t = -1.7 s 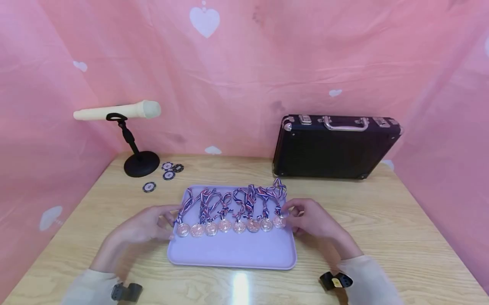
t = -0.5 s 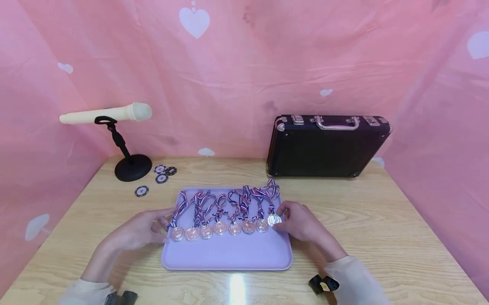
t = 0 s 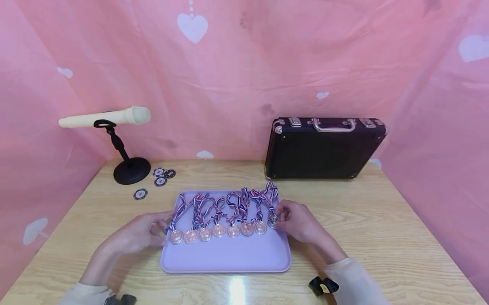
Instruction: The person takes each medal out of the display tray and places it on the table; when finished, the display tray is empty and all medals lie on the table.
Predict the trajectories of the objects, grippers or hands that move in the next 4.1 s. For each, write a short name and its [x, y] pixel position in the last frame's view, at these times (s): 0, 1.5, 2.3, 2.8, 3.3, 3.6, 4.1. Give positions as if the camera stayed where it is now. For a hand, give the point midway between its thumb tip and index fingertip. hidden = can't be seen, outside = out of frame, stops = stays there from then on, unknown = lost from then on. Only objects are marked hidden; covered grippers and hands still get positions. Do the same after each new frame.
medal with striped ribbon: [271, 209] [296, 211] [298, 214] [294, 204] stops
right hand: [284, 221] [309, 225] [311, 229] [276, 223] [270, 229] [274, 228] [275, 226]

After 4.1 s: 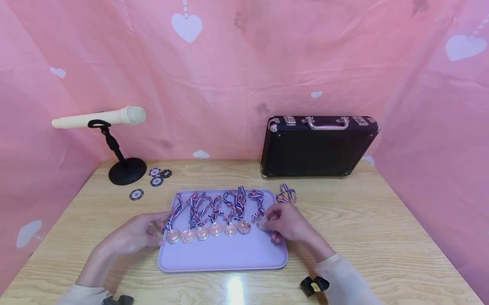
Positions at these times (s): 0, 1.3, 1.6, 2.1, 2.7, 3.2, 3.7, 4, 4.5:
medal with striped ribbon: [261, 211] [313, 200] [308, 207] [305, 212] stops
medal with striped ribbon: [241, 213] [241, 213] [241, 213] [241, 213] [241, 213] [241, 213] [242, 213] [245, 214] [252, 211]
right hand: [271, 223] [326, 212] [321, 218] [320, 223] [318, 219] [262, 220] [254, 229] [259, 228] [264, 221]

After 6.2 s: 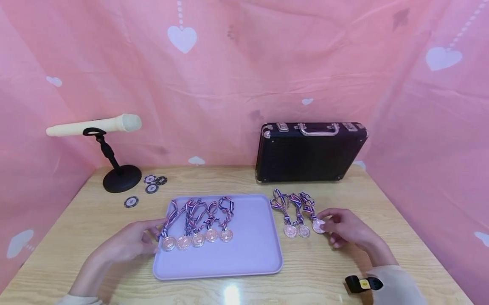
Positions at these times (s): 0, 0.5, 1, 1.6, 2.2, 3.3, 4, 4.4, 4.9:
medal with striped ribbon: [226, 222] [226, 222] [226, 222] [226, 222] [226, 222] [230, 220] [238, 215] [247, 208] [265, 201]
right hand: [325, 224] [323, 227] [326, 230] [305, 215] [238, 233] [241, 232] [249, 224] [258, 216] [276, 209]

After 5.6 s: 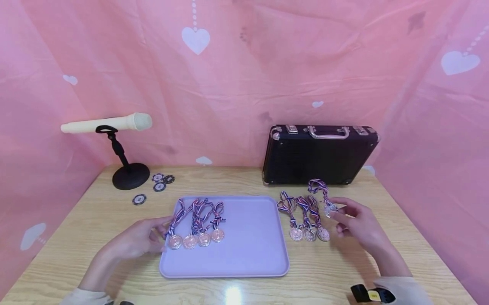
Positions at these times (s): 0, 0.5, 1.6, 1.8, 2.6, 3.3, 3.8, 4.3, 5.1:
medal with striped ribbon: [325, 198] [332, 209] [329, 220] stops
right hand: [335, 208] [345, 219] [341, 230] [341, 229] [286, 208] [230, 234] [225, 236] [225, 235] [230, 232]

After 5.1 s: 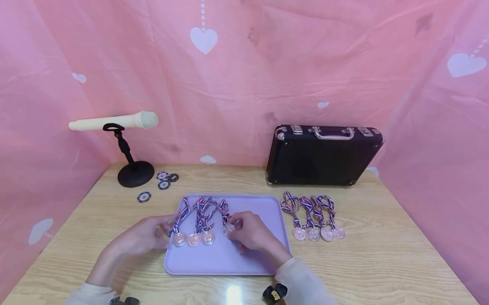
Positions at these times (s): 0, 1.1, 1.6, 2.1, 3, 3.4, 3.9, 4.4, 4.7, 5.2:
medal with striped ribbon: [225, 217] [264, 198] [321, 200] [347, 209] [344, 218] stops
right hand: [234, 231] [275, 207] [332, 211] [360, 219] [358, 229] [358, 230] [360, 227] [308, 200] [255, 209] [220, 237]

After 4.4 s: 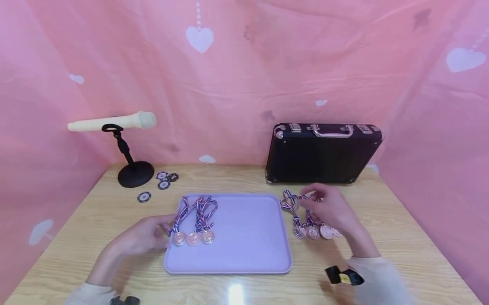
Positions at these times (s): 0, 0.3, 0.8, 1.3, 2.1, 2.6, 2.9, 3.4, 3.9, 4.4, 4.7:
medal with striped ribbon: [206, 223] [206, 223] [206, 223] [207, 223] [211, 220] [216, 218] [224, 209] [261, 197] [328, 197] [363, 206] [361, 212]
right hand: [307, 199] [254, 208] [219, 236] [218, 237] [225, 232] [228, 226] [237, 218] [276, 206] [343, 209] [376, 218] [376, 222]

